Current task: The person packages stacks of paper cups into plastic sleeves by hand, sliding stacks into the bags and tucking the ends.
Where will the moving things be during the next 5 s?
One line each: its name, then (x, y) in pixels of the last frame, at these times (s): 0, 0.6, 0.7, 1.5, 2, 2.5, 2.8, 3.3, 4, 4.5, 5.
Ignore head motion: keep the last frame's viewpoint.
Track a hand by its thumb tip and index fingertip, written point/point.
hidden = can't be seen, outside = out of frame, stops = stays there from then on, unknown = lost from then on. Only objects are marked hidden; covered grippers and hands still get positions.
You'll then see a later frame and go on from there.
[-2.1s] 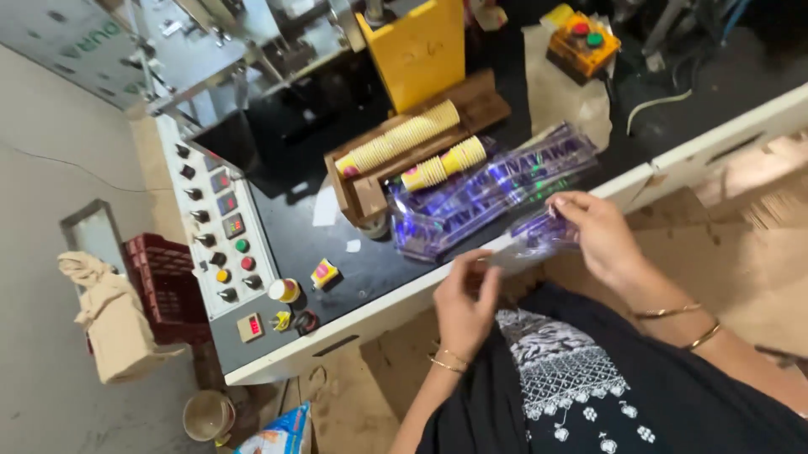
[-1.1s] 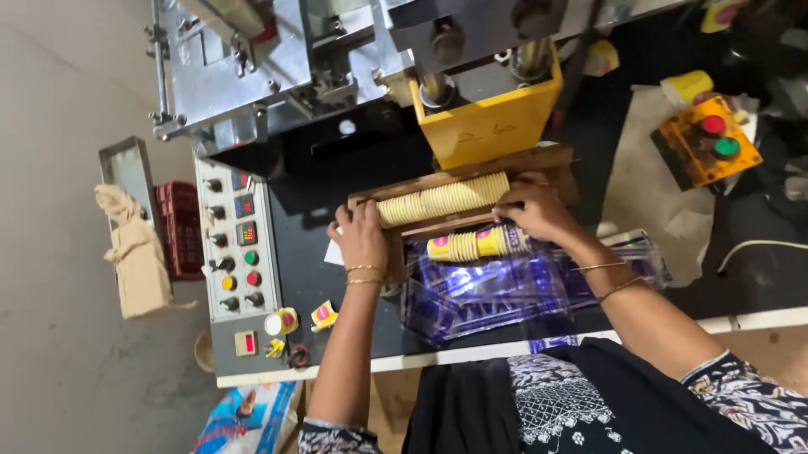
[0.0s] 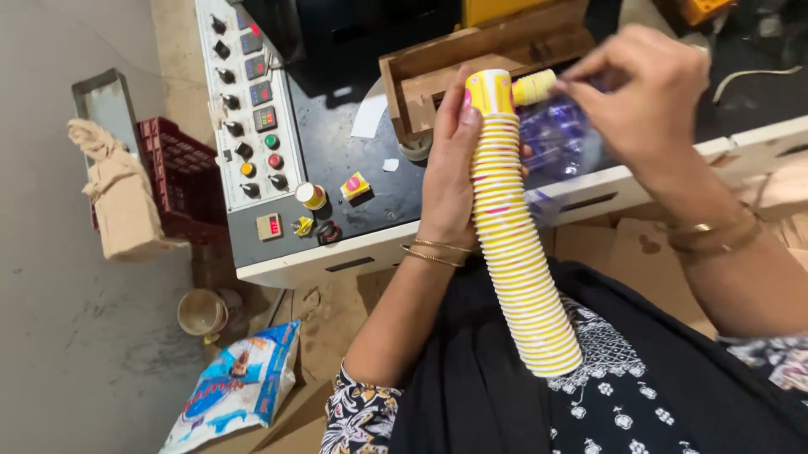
long stack of yellow paper cups: (511, 233) (455, 329) (466, 332) (661, 257) (760, 259) (754, 239) (789, 240) (697, 243) (632, 245) (667, 224) (687, 242)
clear plastic sleeve with purple print: (555, 145) (476, 154) (447, 146) (561, 192) (614, 247) (637, 251) (648, 255) (611, 252) (565, 253) (587, 238) (601, 255)
left hand: (469, 109)/(473, 72) (444, 182)/(444, 136) (456, 188)/(445, 134) (529, 304)/(517, 299) (617, 271)/(597, 262) (639, 221)/(635, 220) (658, 219)/(653, 219) (582, 238)/(597, 220) (549, 235)/(556, 246) (553, 229)/(544, 249) (582, 252)/(593, 249)
right hand: (558, 79)/(578, 76) (475, 136)/(496, 136) (483, 157)/(503, 159) (621, 317)/(644, 330) (657, 281)/(676, 281) (643, 241)/(645, 236) (652, 238)/(656, 239) (633, 247)/(632, 246) (593, 293)/(598, 283) (618, 277)/(624, 272) (613, 255)/(616, 251)

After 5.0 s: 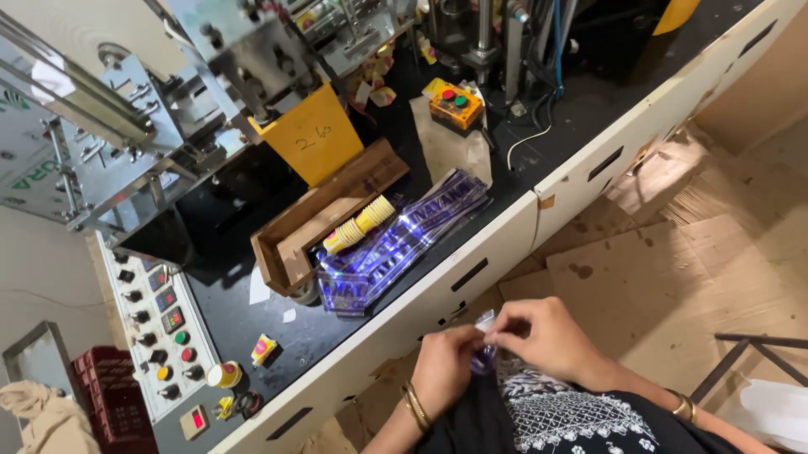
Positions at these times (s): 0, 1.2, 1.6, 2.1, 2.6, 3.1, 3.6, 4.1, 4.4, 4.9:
long stack of yellow paper cups: (485, 338) (478, 331) (468, 316) (462, 326) (462, 311) (458, 326) (464, 332) (461, 330) (476, 329) outside
clear plastic sleeve with purple print: (485, 343) (478, 332) (468, 320) (462, 326) (464, 312) (459, 327) (464, 332) (460, 329) (476, 329) outside
left hand: (472, 344)/(481, 337) (471, 325)/(471, 320) (463, 325)/(467, 319) (454, 318)/(450, 306) (458, 312)/(457, 305) (452, 310)/(457, 311) (456, 316)/(457, 323) (433, 300)/(432, 308) (495, 347)/(468, 299) outside
right hand: (489, 342)/(493, 337) (488, 320)/(487, 312) (473, 330)/(481, 320) (472, 329)/(479, 322) (474, 317)/(473, 305) (470, 330)/(476, 318) (474, 336)/(477, 324) (492, 347)/(503, 345) (484, 332)/(489, 330) unknown

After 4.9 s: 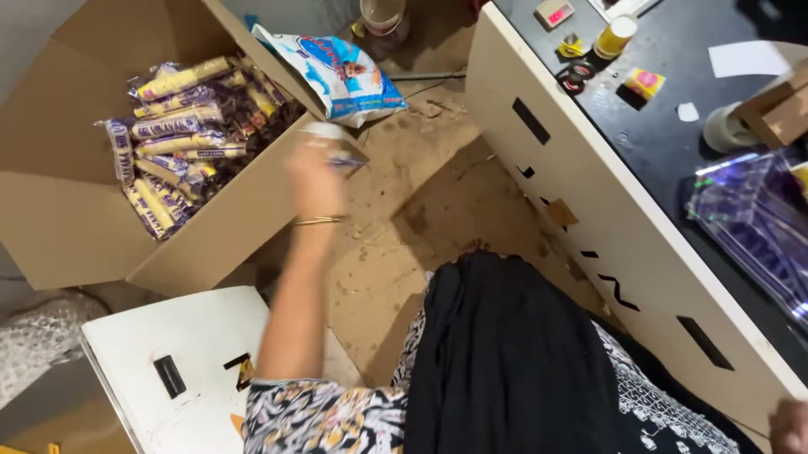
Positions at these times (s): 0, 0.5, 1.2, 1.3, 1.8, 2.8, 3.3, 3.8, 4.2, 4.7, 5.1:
left hand: (321, 145)/(333, 145) (497, 169)/(504, 146) (744, 209)/(802, 228) (748, 202)/(803, 221) (800, 122)/outside unknown

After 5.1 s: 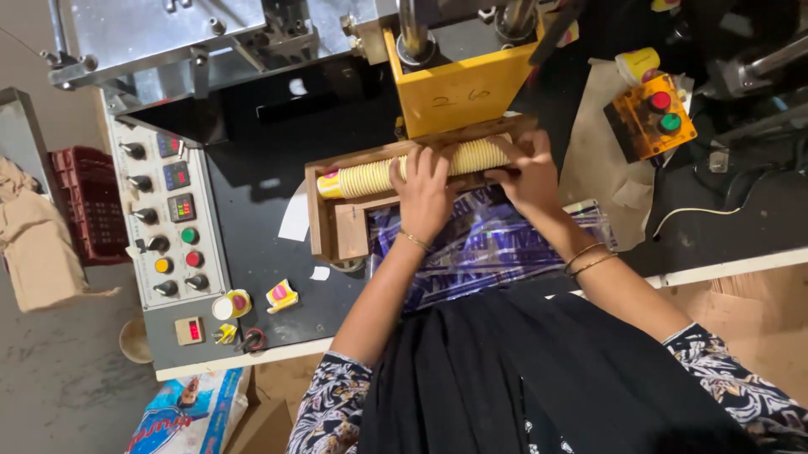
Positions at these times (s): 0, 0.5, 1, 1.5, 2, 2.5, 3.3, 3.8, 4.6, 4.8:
long stack of yellow paper cups: (423, 168) (418, 166) (387, 182) stops
clear plastic sleeve with purple print: hidden hidden (446, 223) (439, 225) (443, 244) (459, 234) (480, 229) (469, 244) (530, 313) (504, 339)
left hand: (457, 184)/(449, 145) (475, 174)/(470, 142) (427, 250)/(424, 236) (416, 256)/(419, 246) (418, 239)/(401, 240) (406, 224)/(402, 227) (347, 221)/(344, 215) (414, 240)/(431, 223) (413, 238)/(415, 231) (450, 302)/(457, 259)
right hand: (490, 170)/(497, 137) (487, 176)/(486, 140) (541, 218)/(546, 185) (462, 247)/(457, 222) (503, 210)/(496, 209) (524, 201)/(530, 193) (722, 182)/(709, 181) (437, 264)/(458, 199) (543, 255)/(537, 219) (513, 298)/(497, 274)

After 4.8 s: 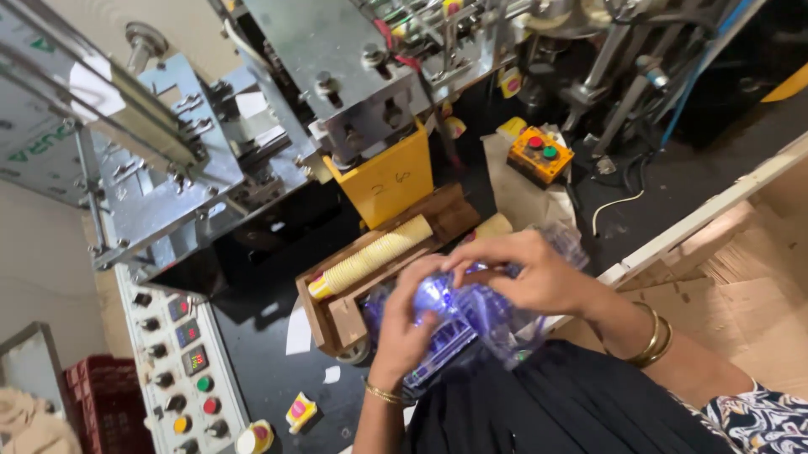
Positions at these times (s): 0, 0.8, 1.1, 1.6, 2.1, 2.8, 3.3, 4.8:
clear plastic sleeve with purple print: (486, 309) (459, 266) (516, 267) (482, 296) (460, 294) (467, 274) (482, 285) (463, 272)
left hand: (433, 294)/(430, 265) (370, 266)/(368, 267) (404, 259)/(398, 242) (462, 313)/(457, 281) (339, 343)/(337, 332) (341, 310)/(339, 305) (578, 274)/(564, 260) (510, 271)/(506, 267)
right hand: (478, 272)/(455, 253) (541, 217)/(531, 216) (546, 227)/(542, 222) (488, 283)/(490, 272) (564, 257)/(560, 255) (577, 243)/(585, 249) (546, 268)/(549, 275) (529, 267)/(529, 265)

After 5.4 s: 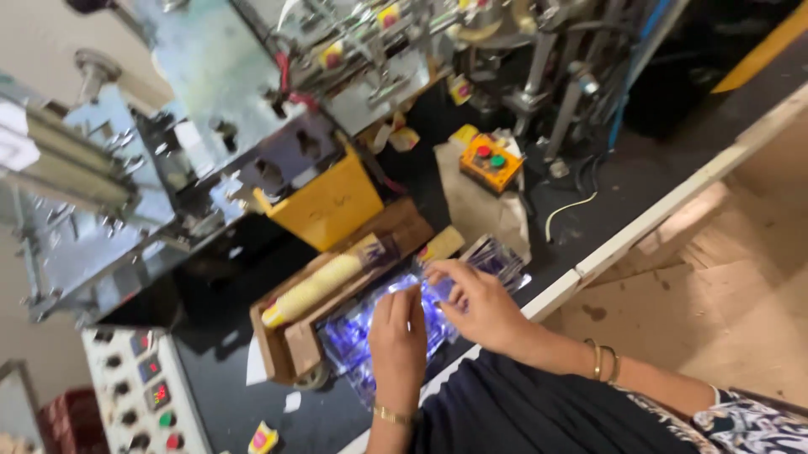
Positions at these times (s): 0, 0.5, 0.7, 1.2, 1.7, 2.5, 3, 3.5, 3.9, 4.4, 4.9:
long stack of yellow paper cups: (318, 284) (318, 284) (318, 284) (318, 284) (318, 284) (318, 284) (324, 287) (327, 260) (281, 278) (291, 330) (418, 379)
clear plastic sleeve with purple print: (379, 315) (398, 313) (418, 310) (444, 296) (466, 300) (421, 321) (405, 329) (405, 292) (332, 315) (372, 303) (398, 243)
left hand: (417, 295)/(412, 290) (450, 298)/(453, 273) (444, 289)/(435, 262) (480, 286)/(478, 279) (430, 285)/(427, 284) (367, 329)/(363, 322) (297, 331)/(274, 299) (288, 293)/(289, 277) (256, 283)/(238, 256) (257, 254)/(277, 219) (404, 278)/(407, 234)
right hand: (442, 300)/(434, 281) (472, 286)/(468, 271) (473, 286)/(474, 277) (494, 285)/(495, 282) (515, 330)/(507, 331) (430, 259)/(429, 261) (375, 267)/(377, 266) (378, 231)/(387, 226) (358, 311)/(358, 319) (404, 248)/(389, 249) (405, 205)/(421, 204)

